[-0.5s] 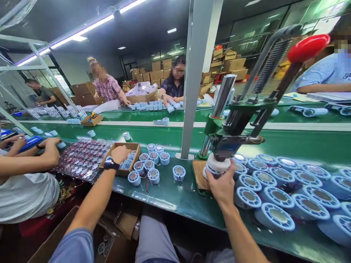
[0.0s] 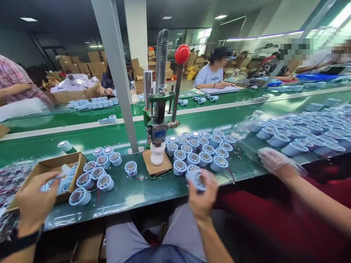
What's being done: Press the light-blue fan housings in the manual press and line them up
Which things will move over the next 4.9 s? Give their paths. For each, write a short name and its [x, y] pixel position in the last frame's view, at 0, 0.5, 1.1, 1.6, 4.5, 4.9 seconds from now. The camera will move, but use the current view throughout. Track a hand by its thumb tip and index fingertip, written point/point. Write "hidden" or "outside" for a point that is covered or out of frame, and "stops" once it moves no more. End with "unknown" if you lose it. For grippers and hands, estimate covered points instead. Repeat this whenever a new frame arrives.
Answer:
light-blue fan housing: [196, 178] [236, 161] stops
light-blue fan housing: [131, 169] [131, 169] [139, 179] [144, 189] [158, 150] [222, 180]
light-blue slotted ring cover: [50, 184] [131, 191] [128, 194] [144, 187] hidden hidden
left hand: [61, 180]/[68, 173] [126, 201]/[133, 188] [128, 200]/[127, 185] [145, 193]/[139, 172] unknown
right hand: [190, 179]/[199, 170] [232, 160]/[233, 149] [136, 184]/[134, 169] [144, 193]/[148, 174] [151, 154]/[165, 143] [210, 176]/[221, 170]

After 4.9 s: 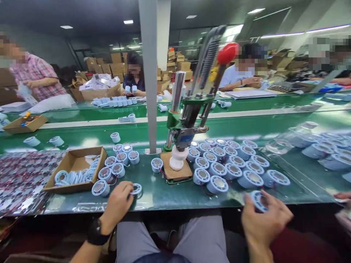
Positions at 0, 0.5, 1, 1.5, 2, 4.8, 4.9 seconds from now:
light-blue fan housing: [259, 201] [254, 193] stops
light-blue fan housing: [157, 165] [157, 165] [157, 183] [158, 191] [157, 192] [179, 155] [181, 156]
light-blue slotted ring cover: [135, 189] [142, 183] [138, 186] [157, 190] [157, 190] hidden hidden
left hand: [128, 191]/[131, 191] [141, 191]/[145, 177] [140, 193]/[137, 174] [158, 197]/[158, 176] [158, 196]/[154, 178] unknown
right hand: [242, 193]/[256, 189] [215, 182]/[221, 169] [157, 188]/[151, 176] [158, 196]/[161, 178] [156, 195]/[160, 177] [172, 158]/[187, 145] [172, 157]/[186, 146]

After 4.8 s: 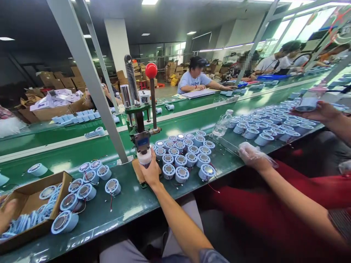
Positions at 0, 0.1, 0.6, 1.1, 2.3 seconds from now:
light-blue fan housing: [145, 159] [146, 160] hidden hidden [224, 161]
light-blue fan housing: [113, 187] [113, 187] [113, 187] [113, 187] [137, 200]

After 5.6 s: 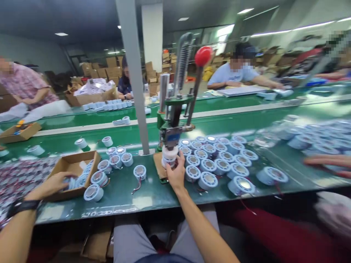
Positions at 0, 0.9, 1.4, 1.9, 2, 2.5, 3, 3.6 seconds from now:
light-blue fan housing: [170, 159] [170, 156] [202, 163] [252, 175] stops
light-blue fan housing: [140, 172] [140, 172] [140, 172] [140, 172] [140, 172] [144, 191] stops
light-blue slotted ring cover: hidden hidden [125, 191] [126, 192] [124, 191] [143, 191] stops

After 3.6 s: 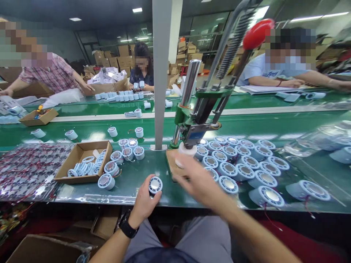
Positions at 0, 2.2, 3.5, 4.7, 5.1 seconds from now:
light-blue fan housing: [155, 186] [187, 156] [294, 181] stops
light-blue fan housing: [106, 181] [106, 181] [155, 165] [156, 183] [156, 182]
light-blue slotted ring cover: hidden hidden [140, 180] [156, 181] [156, 180]
right hand: [177, 174]/[170, 155] [180, 158]/[193, 147] [160, 173]/[150, 164] [159, 188]/[161, 171] [159, 188]/[161, 171]

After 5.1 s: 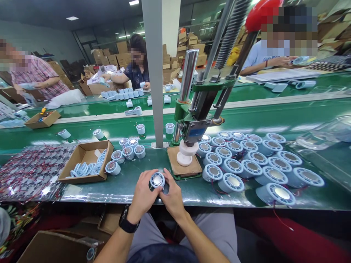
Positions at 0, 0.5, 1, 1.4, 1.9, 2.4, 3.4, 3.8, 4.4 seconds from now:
light-blue fan housing: [157, 181] [160, 184] [159, 182] [159, 182] [158, 181] [158, 181] [186, 157] [185, 155] [183, 158]
press lever with red knob: [264, 13] [264, 13] [264, 13] [264, 13] [264, 13] [264, 13] [257, 213] [249, 211] [259, 11]
left hand: [157, 186]/[159, 171] [158, 189]/[162, 173] [157, 186]/[158, 171] [158, 187]/[157, 168] [157, 186]/[157, 169] [160, 185]/[157, 171] [191, 164]/[184, 144] [189, 162]/[183, 146] [179, 184]/[181, 167]
right hand: [160, 187]/[162, 170] [163, 188]/[164, 168] [162, 188]/[165, 168] [161, 187]/[164, 168] [160, 187]/[165, 167] [183, 170]/[174, 153] [268, 205]/[256, 204] [237, 207]/[225, 210] [253, 59]/[253, 37]

